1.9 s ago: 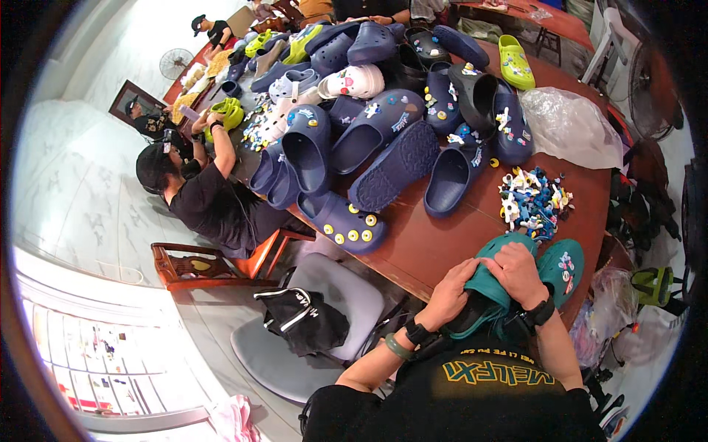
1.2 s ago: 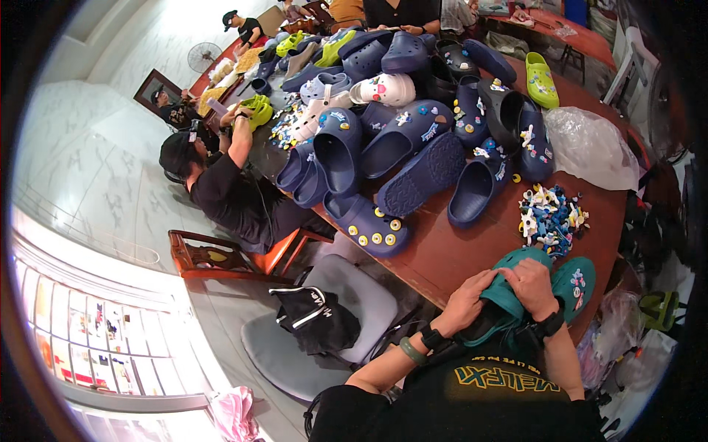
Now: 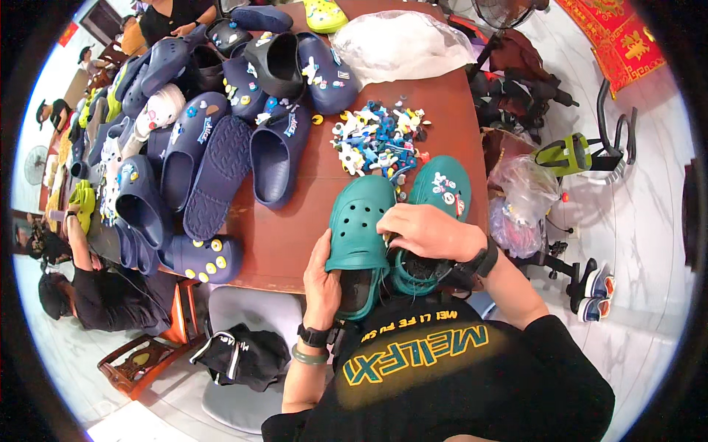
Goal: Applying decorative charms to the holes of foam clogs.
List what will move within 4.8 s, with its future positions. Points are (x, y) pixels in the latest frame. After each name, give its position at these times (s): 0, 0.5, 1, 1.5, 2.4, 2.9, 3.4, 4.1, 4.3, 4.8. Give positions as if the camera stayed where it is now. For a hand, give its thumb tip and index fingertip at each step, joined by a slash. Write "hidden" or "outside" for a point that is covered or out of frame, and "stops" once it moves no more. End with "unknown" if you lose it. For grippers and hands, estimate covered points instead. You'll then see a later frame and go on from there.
right hand: (393, 248)/(380, 235) (389, 240)/(391, 237) (393, 249)/(391, 243) (401, 242)/(398, 242) (393, 246)/(400, 240) (437, 189)/(434, 185) (415, 184)/(434, 183) (410, 175)/(432, 182) (416, 128)/(414, 158) (421, 194)/(428, 189)

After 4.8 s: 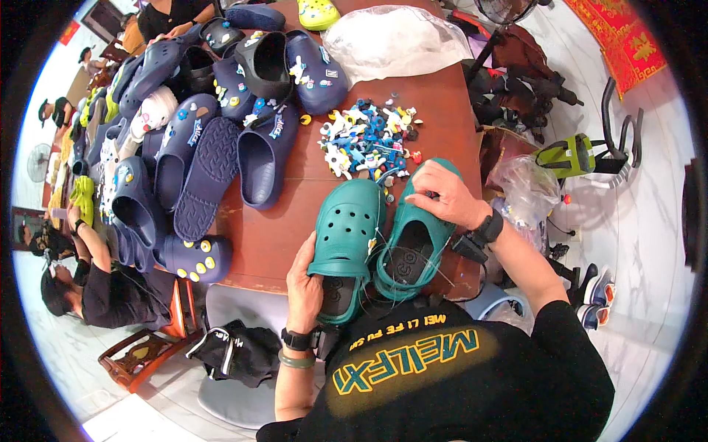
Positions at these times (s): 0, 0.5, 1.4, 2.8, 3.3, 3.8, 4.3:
left hand: (325, 260)/(316, 234) (324, 260)/(316, 234) (329, 265)/(314, 233) (396, 244)/(383, 225) stops
right hand: (408, 199)/(416, 193) (393, 200)/(415, 199) (396, 182)/(412, 184) (422, 195)/(446, 194) (410, 177)/(412, 175) (430, 216)/(422, 201) (423, 204)/(434, 197)

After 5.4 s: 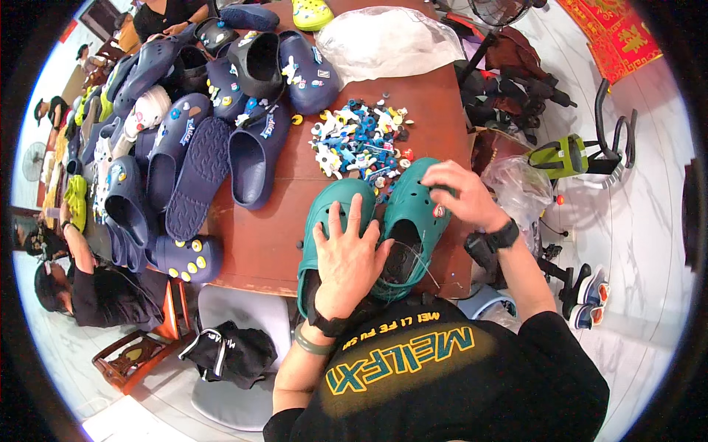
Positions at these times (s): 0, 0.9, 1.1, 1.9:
teal foam clog: (335, 240) (336, 238) (336, 239) (323, 258)
left hand: (386, 244)/(374, 225) (385, 244)/(374, 227) (385, 244)/(373, 227) (247, 168)/(278, 162)
right hand: (433, 198)/(428, 185) (425, 206)/(446, 218) (443, 155)/(448, 184) (399, 146)/(411, 156)

